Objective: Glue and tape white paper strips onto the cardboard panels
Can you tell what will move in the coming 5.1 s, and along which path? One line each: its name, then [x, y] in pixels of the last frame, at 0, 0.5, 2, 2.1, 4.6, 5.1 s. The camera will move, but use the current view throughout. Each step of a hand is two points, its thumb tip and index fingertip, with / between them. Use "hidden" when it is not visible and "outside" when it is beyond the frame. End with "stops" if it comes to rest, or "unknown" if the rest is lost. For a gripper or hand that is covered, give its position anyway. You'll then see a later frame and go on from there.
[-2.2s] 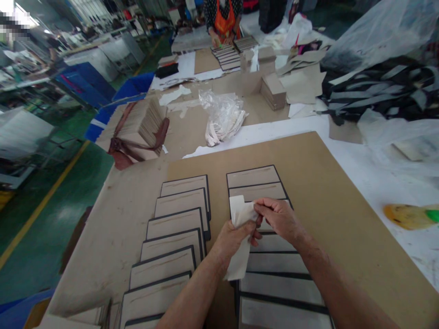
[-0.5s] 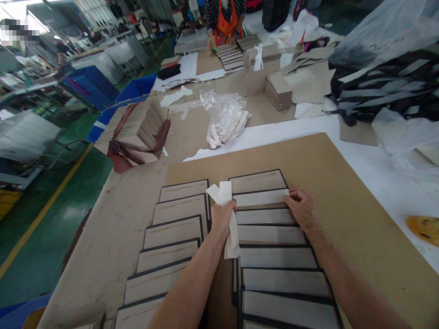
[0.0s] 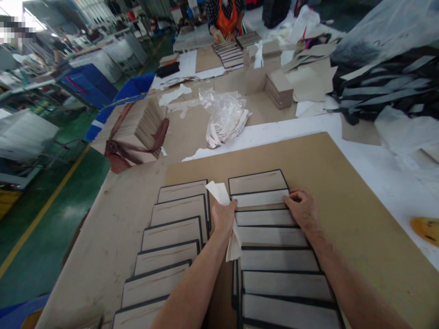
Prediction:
bunch of white paper strips: [228, 216] [229, 216] [238, 243] [241, 246] hidden hidden
white paper strip: hidden hidden [241, 237] [246, 235] [255, 180] [254, 180]
left hand: [236, 202]/[232, 201] [236, 201]/[231, 201] [252, 217]/[252, 223] [257, 221]/[255, 226] unknown
right hand: [285, 196]/[288, 201] [285, 196]/[288, 200] [255, 203]/[255, 201] [251, 205]/[254, 204] [275, 175]/[278, 179] [275, 176]/[278, 178]

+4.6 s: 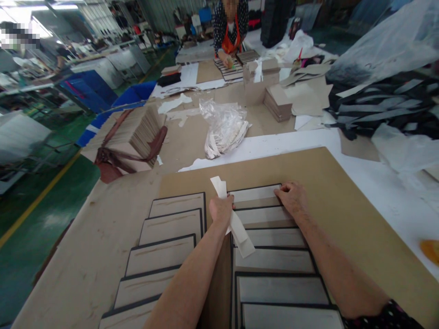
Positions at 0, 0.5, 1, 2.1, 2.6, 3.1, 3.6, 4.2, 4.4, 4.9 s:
bunch of white paper strips: hidden hidden [223, 213] outside outside hidden hidden outside outside outside
right hand: [276, 190]/[280, 194] [277, 190]/[280, 192] [283, 187]/[282, 181] outside outside unknown

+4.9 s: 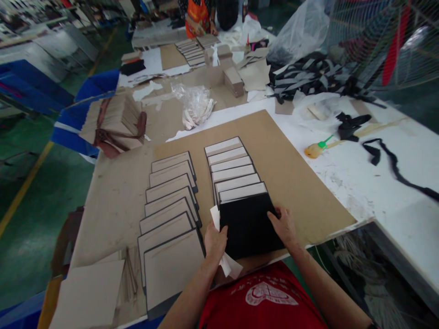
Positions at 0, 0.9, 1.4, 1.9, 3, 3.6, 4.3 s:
bunch of white paper strips: [220, 240] [221, 243] [221, 241] [220, 241] [215, 244] [201, 258] [218, 246]
black-backed cardboard panel: [250, 226] [250, 228] [249, 227] [249, 225] [249, 227] [245, 236] [308, 204]
black-backed cardboard panel: [244, 195] [244, 195] [244, 195] hidden hidden [246, 243] hidden
right hand: [270, 211]/[273, 209] [271, 217]/[274, 213] [270, 214]/[273, 211] [269, 209]/[272, 208] [263, 207]/[264, 204] [271, 238]/[268, 228] [322, 191]/[326, 185]

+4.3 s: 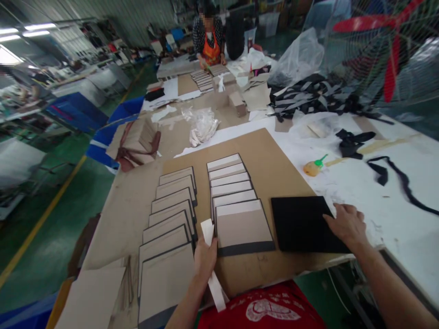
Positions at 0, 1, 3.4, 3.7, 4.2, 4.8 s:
bunch of white paper strips: [211, 261] [207, 247] [200, 217] [233, 219] [218, 216] [216, 235]
black-backed cardboard panel: [307, 224] [325, 201] hidden hidden hidden hidden
black-backed cardboard panel: [244, 227] [293, 222] [313, 213] [313, 213] hidden hidden
black-backed cardboard panel: [235, 197] [235, 197] [223, 181] [269, 196] [306, 221] [309, 221]
black-backed cardboard panel: [231, 188] [231, 188] [231, 188] [231, 188] [231, 188] [235, 202]
left hand: [214, 237]/[213, 236] [214, 234]/[214, 238] [213, 201]/[207, 217] [251, 210]/[239, 221] [233, 219]/[229, 224] [215, 219]/[214, 212]
right hand: [321, 212]/[326, 204] [313, 215]/[311, 206] [269, 199]/[267, 201] [298, 204]/[293, 201] [330, 218]/[327, 215] [254, 212]/[257, 203]

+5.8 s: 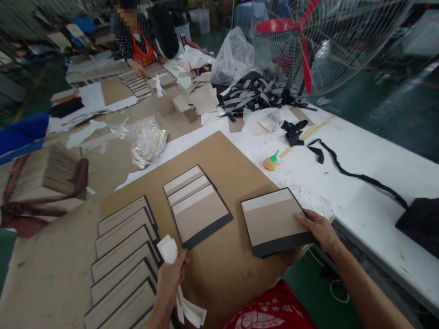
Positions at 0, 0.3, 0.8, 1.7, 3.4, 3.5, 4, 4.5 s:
bunch of white paper strips: [176, 274] [180, 268] [184, 260] [139, 263] [170, 258] [167, 251] [179, 232] [176, 233]
white paper strip: [187, 189] [187, 189] [187, 189] [187, 189] [260, 195] [266, 196] [260, 199] [260, 199]
black-backed cardboard panel: [202, 217] [202, 217] [199, 220] [205, 253] [266, 253] [266, 253] hidden hidden
black-backed cardboard panel: [189, 192] [189, 192] [189, 192] [189, 192] [266, 218] [272, 219] stops
black-backed cardboard panel: [183, 181] [183, 181] [183, 181] [183, 181] [183, 181] [183, 181] [183, 181] [187, 191]
left hand: [188, 250]/[189, 261] [179, 246]/[179, 248] [180, 243]/[181, 241] [166, 252]/[166, 256] [175, 236]/[177, 243] [175, 231]/[177, 240] [174, 214]/[175, 214] [175, 216]/[175, 217]
right hand: [298, 215]/[294, 213] [275, 213]/[277, 205] [219, 214]/[221, 211] [238, 220]/[235, 208] [290, 217]/[287, 213] [297, 221]/[295, 216] [215, 193]/[218, 184] [202, 189]/[205, 188]

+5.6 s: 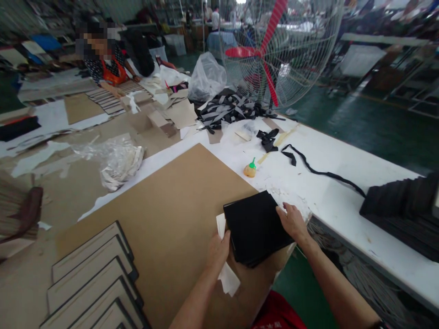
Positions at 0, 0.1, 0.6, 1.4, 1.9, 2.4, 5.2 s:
bunch of white paper strips: [224, 256] [230, 255] [226, 251] [219, 244] [215, 268] hidden hidden
black-backed cardboard panel: [257, 226] [257, 224] [261, 223] [254, 217] [245, 233] [256, 242] outside
right hand: [277, 207]/[279, 204] [278, 207]/[279, 207] [271, 204]/[278, 207] [280, 211]/[279, 201] [265, 227]/[260, 213] [278, 240]/[274, 226] outside

